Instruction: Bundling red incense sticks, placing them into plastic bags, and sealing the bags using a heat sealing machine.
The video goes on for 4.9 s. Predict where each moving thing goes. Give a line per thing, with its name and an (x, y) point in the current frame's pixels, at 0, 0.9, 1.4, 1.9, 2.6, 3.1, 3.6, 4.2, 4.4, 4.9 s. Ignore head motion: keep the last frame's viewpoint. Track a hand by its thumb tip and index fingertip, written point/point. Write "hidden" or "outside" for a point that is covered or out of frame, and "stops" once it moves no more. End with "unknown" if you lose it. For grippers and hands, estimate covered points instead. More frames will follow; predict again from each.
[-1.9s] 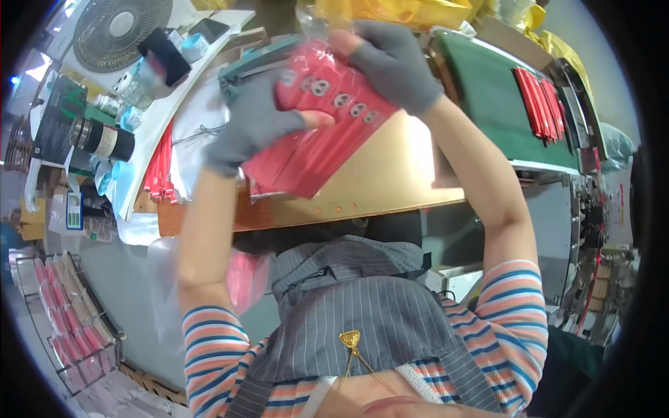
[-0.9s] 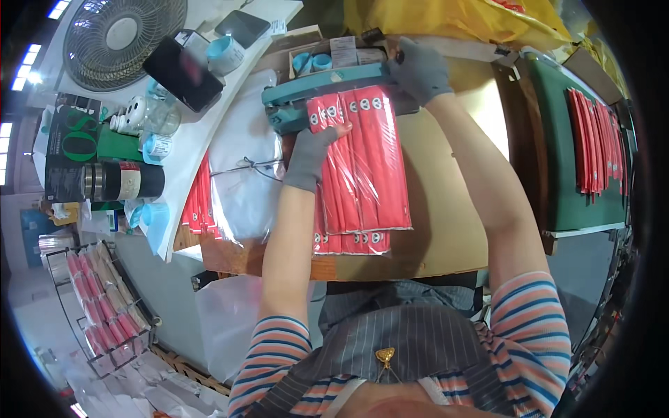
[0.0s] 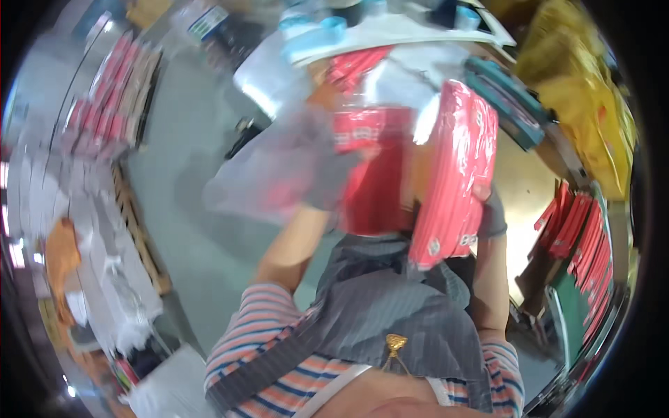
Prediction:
clear packet of red sticks: (456, 172) (243, 172) hidden hidden hidden hidden hidden hidden hidden hidden
bundle of red wrapped sticks: (565, 222) (565, 222) (565, 222) (565, 222) (565, 222) (565, 222) (544, 203) (546, 199) (540, 199) (538, 202)
large translucent plastic sack: (272, 172) (288, 192) (351, 182) stops
left hand: (374, 155)/(371, 140) (214, 206)/(210, 203) (220, 195)/(213, 185) (457, 207)/(472, 191) (466, 200)/(474, 176) (465, 205)/(474, 182) (517, 186)/(517, 163) (512, 171)/(511, 150) (508, 146)/(516, 135) (542, 166)/(532, 176)
right hand: (472, 184)/(456, 164) (266, 181)/(253, 154) (294, 135)/(295, 109) (470, 230)/(488, 221) (472, 234)/(493, 227) (520, 203)/(546, 205) (556, 197)/(557, 206) (564, 220)/(575, 227) (550, 185)/(558, 197) (534, 176)/(532, 177)

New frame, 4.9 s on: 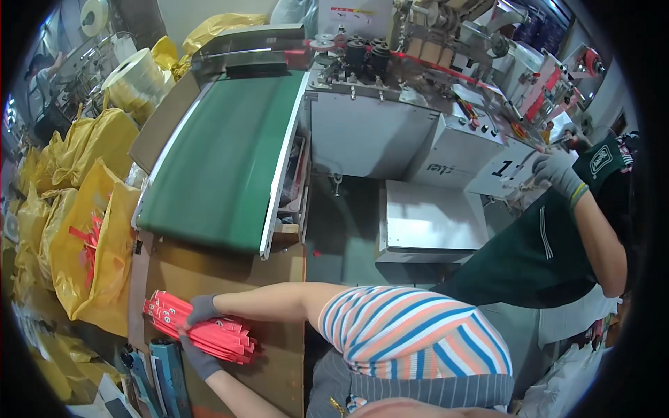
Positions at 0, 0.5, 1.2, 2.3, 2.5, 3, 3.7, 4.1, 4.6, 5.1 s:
teal heat sealer lever: (141, 381) (141, 381) (141, 381) (141, 381) (141, 381) (141, 381) (141, 381) (141, 381) (150, 407) (161, 393)
bundle of red wrapped sticks: (204, 327) (195, 352) (310, 386) (320, 391) (312, 381) (288, 400) (211, 379) (227, 417) (216, 387) (220, 386)
clear plastic bag: hidden hidden hidden (235, 406) (230, 402) (281, 400) (207, 378) (222, 415) (212, 385) (218, 385)
left hand: (172, 328)/(186, 316) (216, 363)/(185, 353) (270, 403)/(257, 378) outside/(232, 417) (274, 405)/(282, 408) (245, 417)/outside (181, 415)/(176, 402) outside (185, 392)/(184, 386) (187, 395)/(186, 389)
right hand: (187, 334)/(186, 316) (219, 370)/(162, 332) (244, 396)/(251, 402) (250, 392)/(235, 400) (235, 374)/(233, 391) (254, 383)/(251, 378) (170, 335)/(170, 324) (171, 393)/(181, 382) (117, 383)/(113, 368) (138, 350)/(141, 345)

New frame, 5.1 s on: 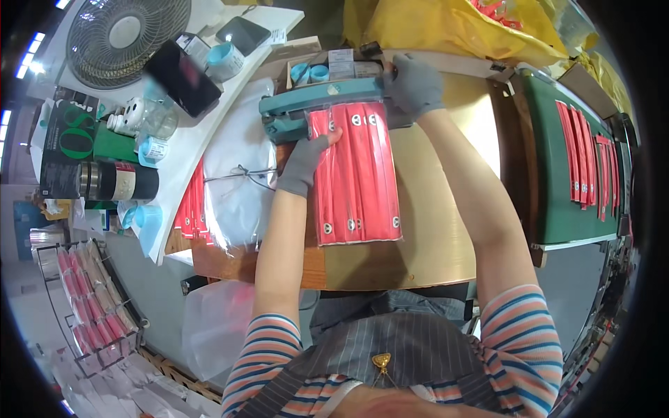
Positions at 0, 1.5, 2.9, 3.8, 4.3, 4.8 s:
teal heat sealer lever: (324, 95) (324, 80) stops
bundle of red wrapped sticks: (355, 172) (328, 203) stops
clear plastic bag: (355, 169) (328, 203) stops
clear plastic bag: hidden (266, 225) (371, 130) (376, 115) (381, 134) (379, 134)
left hand: (334, 133)/(333, 125) (250, 219)/(263, 222) (416, 145)/(402, 120) (410, 127)/(399, 109) (424, 139)/(411, 118) (422, 146)/(409, 126)
right hand: (390, 66)/(394, 70) (409, 245)/(408, 231) (436, 233)/(448, 217) (430, 234)/(445, 220) (441, 246)/(456, 227) (445, 255)/(458, 237)

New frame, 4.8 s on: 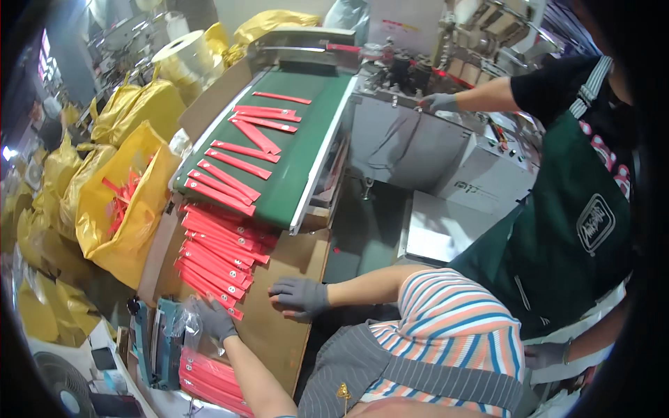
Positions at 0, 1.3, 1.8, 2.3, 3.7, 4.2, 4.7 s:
bundle of red wrapped sticks: (222, 254) (219, 265) (209, 300) (215, 346) (294, 364) (235, 361) (205, 325)
clear plastic bag: (191, 322) (211, 309) (199, 338) (200, 366) (226, 355) (232, 350) (202, 315)
left hand: (208, 296)/(196, 295) (198, 257)/(199, 271) (199, 284)/(190, 281) (252, 347)/(204, 334) (263, 386)/(266, 384) (197, 351)/(190, 349) (167, 340)/(171, 331)
right hand: (286, 314)/(272, 300) (198, 253)/(215, 234) (195, 278)/(196, 281) (249, 363)/(188, 318) (258, 336)/(248, 345) (225, 309)/(222, 308) (190, 259)/(191, 254)

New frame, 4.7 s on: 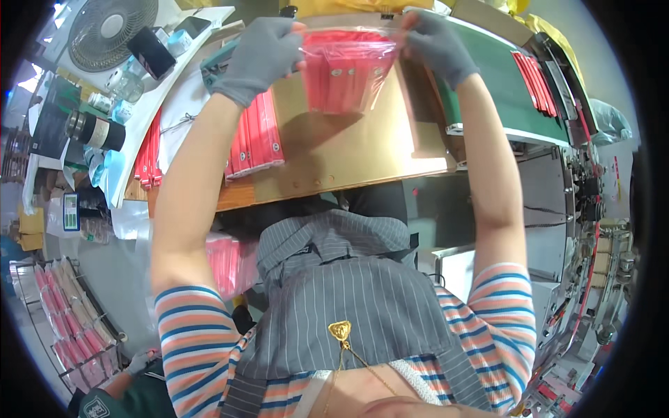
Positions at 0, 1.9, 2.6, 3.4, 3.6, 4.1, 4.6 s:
bundle of red wrapped sticks: (254, 134) (254, 134) (196, 197) (192, 273) (198, 276) (174, 266) hidden
clear plastic bag: (254, 134) (254, 134) (196, 197) (192, 273) (198, 276) (174, 266) hidden
bundle of red wrapped sticks: (347, 71) (267, 115) (190, 279) hidden hidden hidden hidden
clear plastic bag: (347, 68) (267, 111) (190, 279) hidden hidden hidden hidden
clear plastic bag: hidden hidden hidden hidden hidden (185, 160) (251, 122)
large translucent plastic sack: (214, 266) (214, 266) (155, 283) (180, 274) (180, 281) (177, 267) (177, 267)
left hand: (302, 40)/(307, 46) (238, 96)/(238, 96) (156, 245)/(144, 235) (201, 308)/(201, 314) (199, 315)/(200, 320) (189, 160)/(184, 160) (241, 123)/(249, 125)
right hand: (400, 38)/(401, 38) (270, 72)/(298, 54) (215, 176)/(208, 174) (198, 260)/(179, 264) (193, 252)/(187, 248) (296, 149)/(295, 139) (351, 141)/(349, 134)

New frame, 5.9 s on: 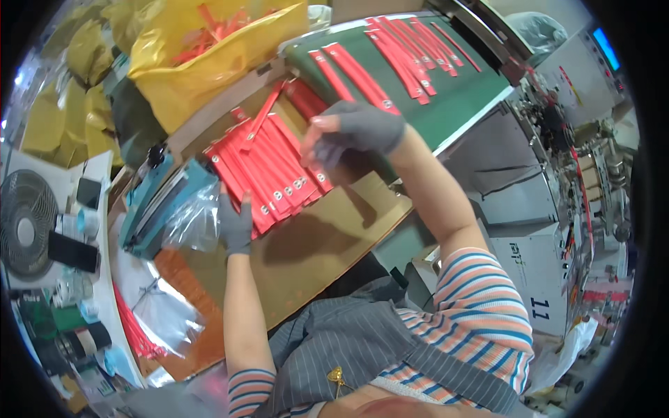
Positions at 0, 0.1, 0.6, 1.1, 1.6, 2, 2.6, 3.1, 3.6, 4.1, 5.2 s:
bundle of red wrapped sticks: (268, 169) (267, 167) (273, 167) (280, 156) (267, 170) (285, 286) (219, 256) (235, 286) (302, 329) (299, 314) (229, 243)
clear plastic bag: (194, 219) (192, 220) (197, 218) (197, 214) (215, 213) (230, 298) (172, 274) (201, 282) (229, 304) (236, 288) (224, 258)
left hand: (249, 192)/(223, 181) (246, 195)/(220, 185) (251, 196)/(223, 184) (252, 188)/(228, 178) (232, 148)/(236, 151) (280, 281)/(272, 269) (246, 288)/(197, 242) (271, 307)/(238, 270) (200, 294)/(211, 275) (253, 326)/(260, 330) (157, 268)/(165, 251)
right hand: (315, 120)/(310, 151) (356, 71)/(340, 86) (440, 51)/(461, 54) (321, 105)/(336, 72) (232, 160)/(256, 141) (287, 276)/(283, 277) (243, 302)/(193, 221) (239, 341)/(206, 254) (257, 298)/(235, 302) (270, 288)/(254, 278) (254, 193)/(253, 185)

